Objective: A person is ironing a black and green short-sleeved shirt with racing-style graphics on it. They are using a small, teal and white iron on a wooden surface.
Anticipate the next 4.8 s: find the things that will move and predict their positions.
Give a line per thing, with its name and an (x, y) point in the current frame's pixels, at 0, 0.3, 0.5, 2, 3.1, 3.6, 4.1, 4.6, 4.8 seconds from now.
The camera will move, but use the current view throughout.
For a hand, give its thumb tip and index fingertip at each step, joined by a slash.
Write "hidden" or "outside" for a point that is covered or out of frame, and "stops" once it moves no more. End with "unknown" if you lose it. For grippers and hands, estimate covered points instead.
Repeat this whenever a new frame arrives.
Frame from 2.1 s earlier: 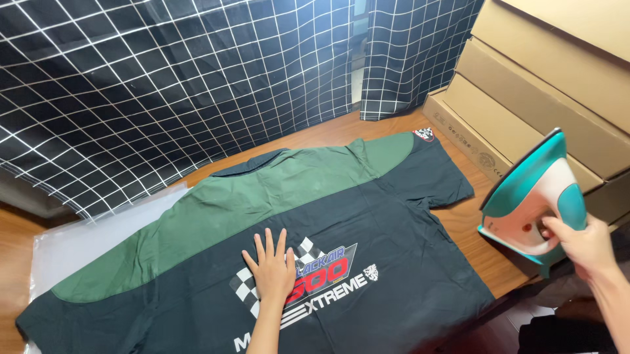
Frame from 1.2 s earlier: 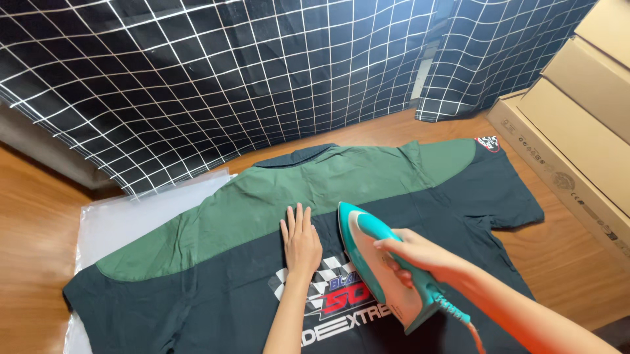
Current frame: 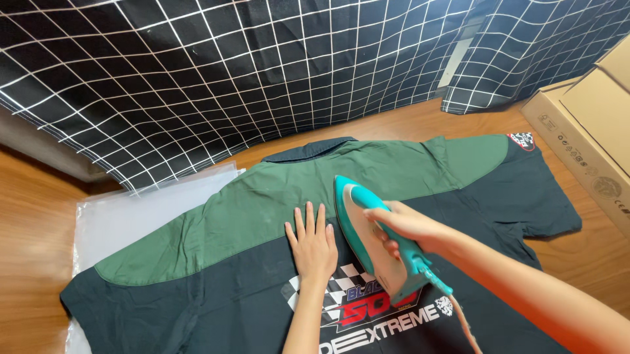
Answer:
teal and white iron: (379, 239) (385, 246) (374, 216) (377, 217) (400, 190) (412, 230) (426, 190) (396, 197) (386, 186)
left hand: (330, 227)/(323, 205) (326, 228)/(322, 204) (325, 229)/(322, 205) (327, 218)/(320, 197) (328, 219)/(320, 199) (328, 219)/(320, 199) (324, 217)/(320, 200) (325, 174)/(326, 160) (327, 172)/(327, 155)
right hand: (366, 217)/(370, 223) (371, 225)/(376, 233) (361, 192)/(365, 199) (361, 188)/(367, 198) (394, 151)/(396, 162) (402, 201)/(406, 215) (426, 149)/(424, 161) (380, 180)/(386, 192) (376, 163)/(380, 178)

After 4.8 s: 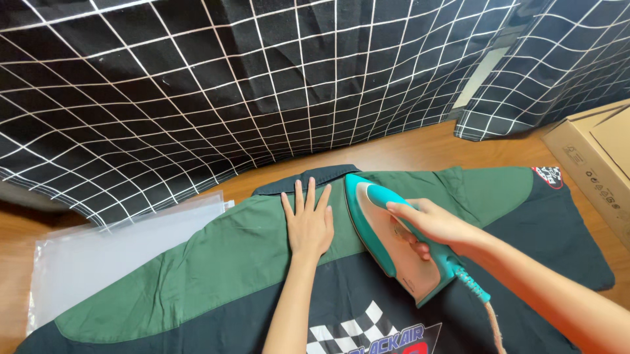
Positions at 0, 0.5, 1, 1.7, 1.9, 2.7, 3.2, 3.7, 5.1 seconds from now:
teal and white iron: (399, 237) (380, 232) (412, 258) (443, 246) (450, 231) (398, 250) (394, 289) (424, 289) (461, 315)
left hand: (328, 206)/(329, 186) (329, 207)/(329, 186) (328, 206)/(328, 185) (328, 207)/(330, 187) (325, 207)/(328, 186) (328, 272)/(317, 244) (314, 275)/(311, 252) (338, 291)/(325, 263) (338, 291)/(326, 263)
right hand: (387, 209)/(391, 225) (383, 190)/(378, 208) (410, 219)/(408, 238) (440, 205)/(437, 225) (454, 189)/(448, 207) (378, 216)/(396, 235) (379, 252)/(390, 275) (415, 245)/(429, 276) (453, 263)/(471, 300)

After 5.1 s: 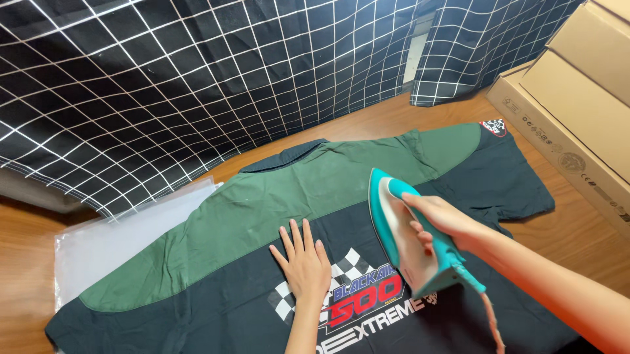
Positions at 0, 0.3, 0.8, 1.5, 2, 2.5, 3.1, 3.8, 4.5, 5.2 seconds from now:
teal and white iron: (411, 234) (445, 232) (384, 263) (389, 271) (399, 261) (405, 216) (423, 228) (444, 248) (434, 292) (411, 337)
left hand: (318, 243)/(304, 220) (318, 243)/(304, 221) (310, 245)/(293, 224) (309, 246)/(299, 223) (309, 246)/(302, 225) (311, 246)/(306, 224) (311, 246)/(309, 224) (310, 247)/(309, 225) (309, 260)/(315, 243) (323, 277)/(319, 253)
right hand: (401, 194)/(418, 220) (441, 189)/(458, 220) (367, 231)/(381, 251) (376, 245)/(380, 258) (384, 226)/(388, 242) (395, 179)/(397, 193) (414, 195)/(416, 209) (433, 211)/(436, 229) (425, 262)/(425, 276) (394, 310)/(400, 324)

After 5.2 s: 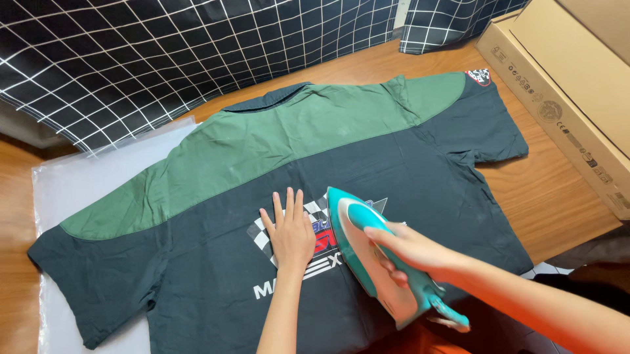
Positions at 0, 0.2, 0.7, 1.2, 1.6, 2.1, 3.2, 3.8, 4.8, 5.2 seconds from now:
teal and white iron: (379, 256) (389, 274) (388, 271) (385, 229) (418, 256) (418, 221) (460, 199) (535, 261) (504, 254) (432, 182)
left hand: (303, 213)/(299, 191) (306, 216)/(300, 193) (301, 216)/(299, 196) (317, 225)/(326, 202) (318, 222)/(325, 204) (361, 215)/(349, 192) (376, 206)/(367, 181) (376, 207)/(367, 181) (375, 208)/(354, 179) (377, 209)/(356, 180)
right hand: (364, 232)/(370, 246) (376, 252)/(388, 267) (374, 245)/(377, 262) (371, 199)/(375, 214) (411, 229)/(413, 246) (406, 190)/(407, 206) (450, 161)/(449, 179) (534, 225)/(552, 259) (501, 234)/(512, 251) (421, 150)/(424, 167)

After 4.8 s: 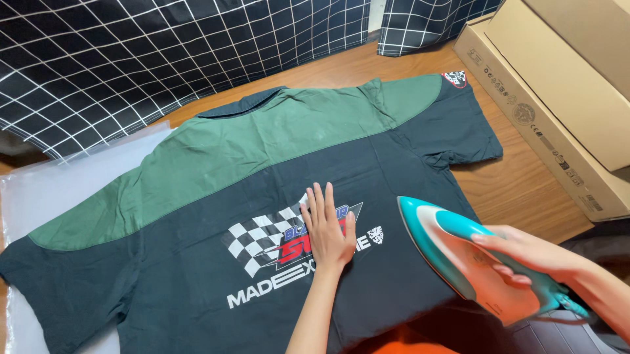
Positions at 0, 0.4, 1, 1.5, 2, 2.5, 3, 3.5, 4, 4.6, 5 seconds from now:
teal and white iron: (474, 260) (405, 188) (465, 238) (445, 281) (437, 300) (501, 248) (443, 217) (369, 130) (405, 170) (502, 217) (463, 130)
left hand: (349, 213)/(328, 184) (352, 214)/(331, 186) (346, 210)/(326, 185) (313, 196)/(302, 178) (321, 206)/(315, 189) (346, 215)/(335, 191) (335, 182)/(330, 159) (338, 179)/(328, 152) (337, 177)/(327, 151) (341, 175)/(328, 152) (381, 153)/(374, 129)
right hand: (472, 239)/(483, 256) (393, 156)/(398, 172) (466, 203)/(469, 225) (436, 279)/(462, 285) (436, 310)/(459, 304) (503, 212)/(510, 239) (435, 192)/(448, 209) (361, 89)/(364, 109) (399, 138)/(408, 160) (497, 202)/(503, 218) (462, 121)/(478, 133)

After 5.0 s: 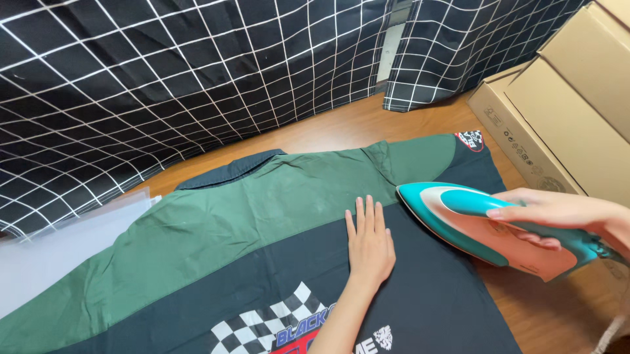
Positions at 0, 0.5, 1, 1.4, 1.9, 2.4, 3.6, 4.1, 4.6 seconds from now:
teal and white iron: (487, 227) (451, 184) (469, 189) (490, 197) (439, 175) (477, 222) (485, 226) (543, 237) (477, 228)
left hand: (387, 230)/(378, 203) (400, 218)/(385, 189) (402, 218)/(386, 189) (400, 218)/(386, 189) (400, 217)/(387, 186) (398, 214)/(392, 186) (398, 213)/(388, 185) (422, 239)/(430, 222) (439, 289)/(450, 274)
right hand: (486, 218)/(506, 233) (440, 164)/(465, 178) (465, 150)/(472, 173) (489, 169)/(513, 190) (430, 142)/(446, 162) (473, 192)/(497, 215) (481, 199)/(484, 221) (542, 201)/(566, 233) (469, 198)/(480, 219)

